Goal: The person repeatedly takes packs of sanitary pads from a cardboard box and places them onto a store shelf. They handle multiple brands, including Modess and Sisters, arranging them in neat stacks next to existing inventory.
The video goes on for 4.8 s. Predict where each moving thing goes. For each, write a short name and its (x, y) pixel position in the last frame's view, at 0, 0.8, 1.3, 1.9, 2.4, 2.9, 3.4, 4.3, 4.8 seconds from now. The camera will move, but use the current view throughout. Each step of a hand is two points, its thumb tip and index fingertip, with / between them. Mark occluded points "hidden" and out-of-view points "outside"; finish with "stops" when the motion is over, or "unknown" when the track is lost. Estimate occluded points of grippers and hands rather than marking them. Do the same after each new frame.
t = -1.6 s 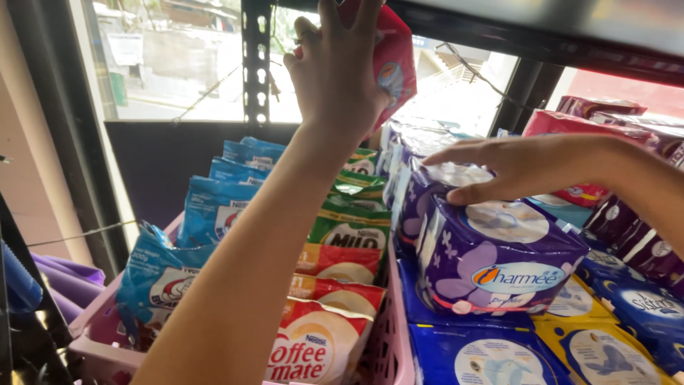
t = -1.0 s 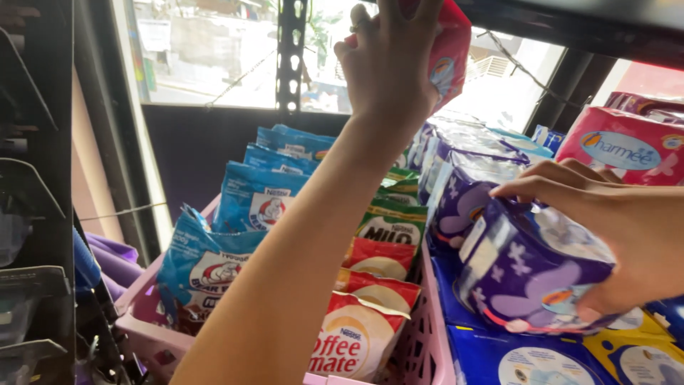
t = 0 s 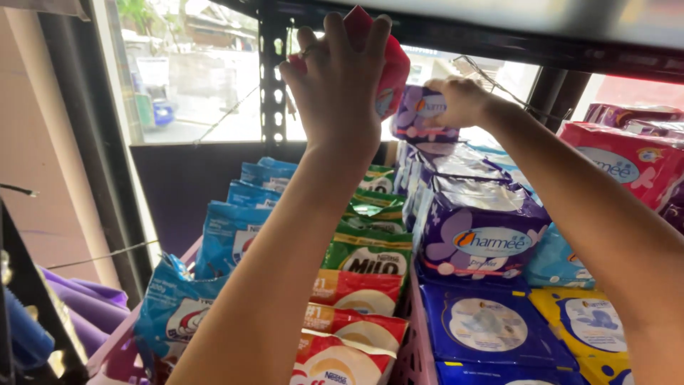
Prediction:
purple Charmee pad pack: (425, 113) (438, 115) (440, 115) (440, 107) (474, 103) (537, 250) (525, 288) stops
pink Charmee pad pack: (372, 66) (368, 72) (362, 78) (371, 81) (357, 87) (350, 86) (433, 95) (442, 112) (440, 112)
left hand: (354, 90)/(376, 16) (359, 100)/(378, 18) (350, 106)/(370, 28) (367, 115)/(378, 31) (365, 104)/(356, 24) (357, 100)/(343, 30) (452, 84)/(388, 9) (414, 107)/(434, 69) (416, 115)/(431, 84)
right hand: (427, 129)/(424, 87) (462, 123)/(447, 93) (422, 173)/(421, 151) (441, 138)/(454, 95) (486, 111)/(476, 33) (598, 251)/(513, 169) (490, 156)/(486, 62) (447, 131)/(466, 85) (469, 118)/(459, 87)

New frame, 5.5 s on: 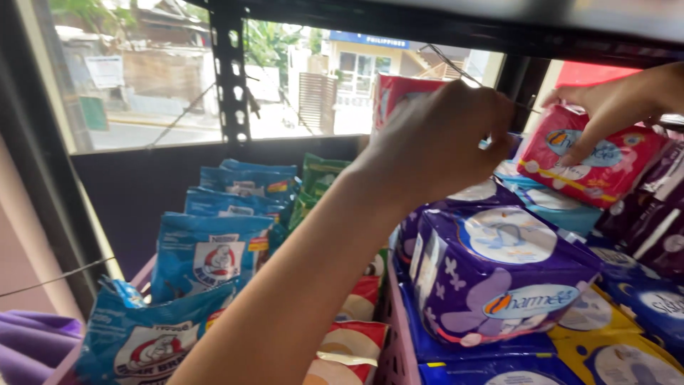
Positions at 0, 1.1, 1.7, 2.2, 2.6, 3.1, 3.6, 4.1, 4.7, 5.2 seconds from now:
purple Charmee pad pack: (502, 273) (487, 284) (479, 293) (512, 316) (512, 316) hidden hidden hidden hidden hidden
pink Charmee pad pack: (588, 155) (433, 134) (433, 134) (433, 134) hidden hidden hidden hidden hidden hidden
left hand: (510, 143)/(503, 142) (482, 256)/(453, 181) (527, 297)/(512, 210) outside outside outside outside outside outside outside
right hand: (569, 166)/(554, 110) (571, 306)/(538, 246) outside outside outside outside outside outside outside outside

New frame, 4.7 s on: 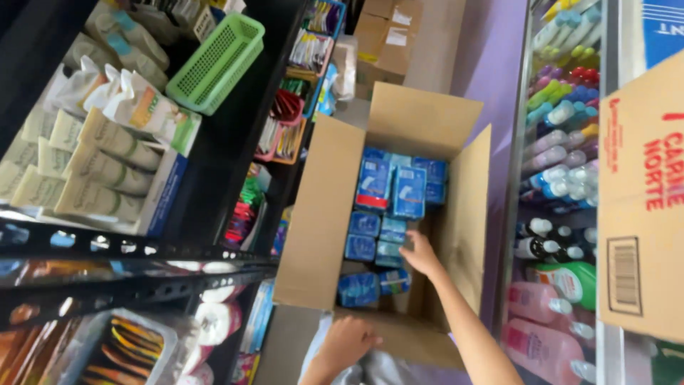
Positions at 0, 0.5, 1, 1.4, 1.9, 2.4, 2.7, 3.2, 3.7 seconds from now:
blue Modess pack with thin yellow stripe: (408, 192) (405, 190) (384, 188) (357, 194) (309, 235) (302, 233) (320, 198) (279, 296) outside
blue Modess pack with GET 15% OFF band: (374, 182) (374, 182) (374, 182) (374, 182) (378, 194) (384, 178) (379, 206) (372, 255) outside
left hand: (378, 341)/(371, 342) (342, 273)/(343, 263) (343, 214)/(341, 198) (351, 208)/(351, 203) (294, 238)/(304, 234) (297, 235)/(290, 229) (325, 217)/(330, 201) (310, 281)/(287, 254) outside/(216, 378)
right hand: (399, 250)/(407, 234) (385, 219)/(419, 193) (410, 217)/(396, 215) (414, 216)/(409, 218) (375, 203)/(389, 205) (395, 206)/(406, 178) (412, 219)/(404, 218) (395, 235)/(422, 213) outside

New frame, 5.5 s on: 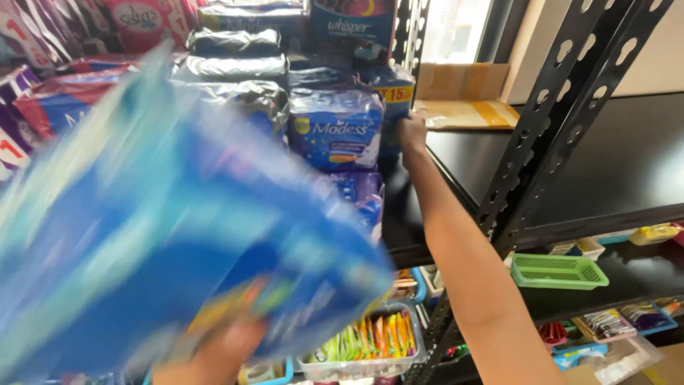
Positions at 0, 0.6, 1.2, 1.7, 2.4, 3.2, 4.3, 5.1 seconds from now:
blue Modess pack with thin yellow stripe: hidden (450, 69) (476, 17) (409, 24) (396, 23) (394, 23) hidden hidden
blue Modess pack with GET 15% OFF band: (387, 107) (395, 110) (412, 116) (412, 116) (408, 104) (400, 95) hidden hidden
right hand: (403, 117)/(396, 117) (480, 101)/(461, 73) (506, 16)/(546, 18) (421, 25)/outside (385, 113)/(400, 95) (379, 121)/(405, 103) (418, 76)/(427, 51) outside

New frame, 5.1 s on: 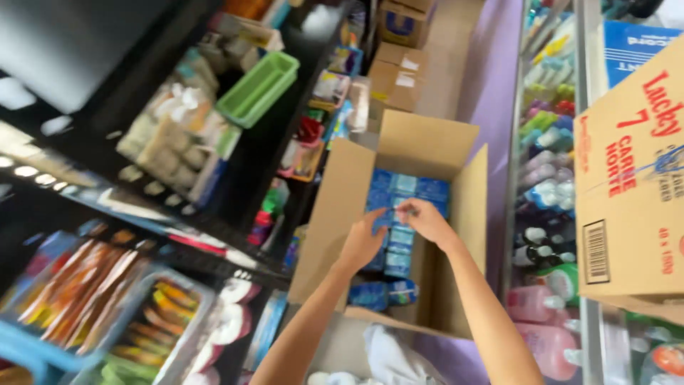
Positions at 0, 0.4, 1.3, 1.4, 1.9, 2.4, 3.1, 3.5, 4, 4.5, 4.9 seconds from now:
blue Modess pack with GET 15% OFF band: hidden (365, 266) (379, 269) (374, 263) (345, 260) (338, 259) outside outside hidden hidden hidden
blue Modess pack with GET 15% OFF band: hidden (369, 245) (376, 256) (377, 257) (382, 263) (397, 252) (341, 335) hidden outside outside outside
left hand: (384, 228)/(383, 210) (376, 299)/(373, 287) (353, 263)/(334, 249) (361, 259)/(339, 240) (340, 264)/(323, 251) (334, 267)/(311, 253) outside outside unknown
right hand: (402, 214)/(397, 209) (390, 268)/(393, 259) (390, 250)/(385, 240) (386, 244)/(375, 234) (385, 276)/(380, 250) (403, 243)/(405, 229) (352, 321)/(313, 220) unknown

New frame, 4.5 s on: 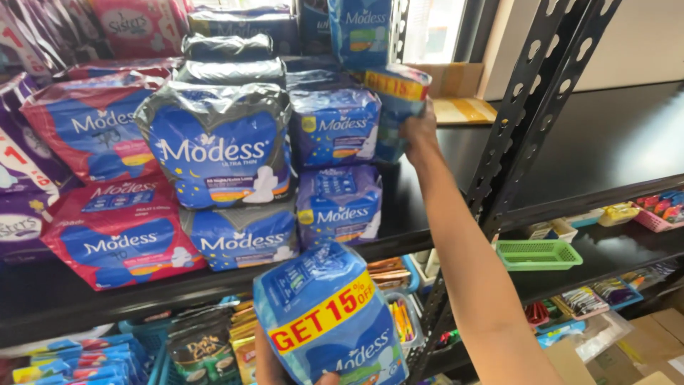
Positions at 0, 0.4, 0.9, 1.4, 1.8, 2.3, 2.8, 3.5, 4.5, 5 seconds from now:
blue Modess pack with GET 15% OFF band: (352, 207) (358, 139) (406, 28) (390, 38) (389, 44) (373, 42) hidden hidden hidden hidden
blue Modess pack with GET 15% OFF band: (398, 112) (391, 119) (382, 128) (382, 128) (382, 128) hidden hidden hidden hidden hidden
right hand: (405, 124)/(417, 93) (401, 125)/(395, 117) (441, 87)/(439, 72) (394, 90)/(422, 57) (388, 93)/(407, 67) (396, 96)/(423, 68) (562, 307)/(552, 296) outside outside outside

